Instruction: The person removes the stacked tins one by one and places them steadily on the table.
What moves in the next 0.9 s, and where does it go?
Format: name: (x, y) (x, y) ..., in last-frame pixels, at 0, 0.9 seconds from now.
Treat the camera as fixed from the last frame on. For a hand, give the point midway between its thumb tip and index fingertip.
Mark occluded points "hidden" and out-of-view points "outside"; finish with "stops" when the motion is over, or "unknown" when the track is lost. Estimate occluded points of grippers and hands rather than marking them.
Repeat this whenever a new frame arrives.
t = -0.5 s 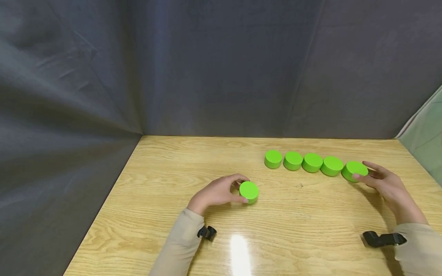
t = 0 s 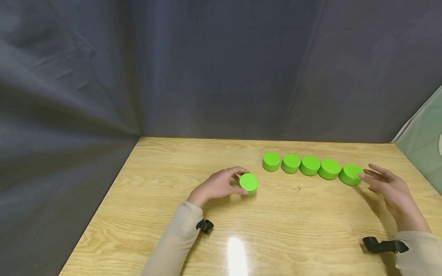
round green tin: (249, 183) (254, 164)
left hand: (254, 183) (260, 164)

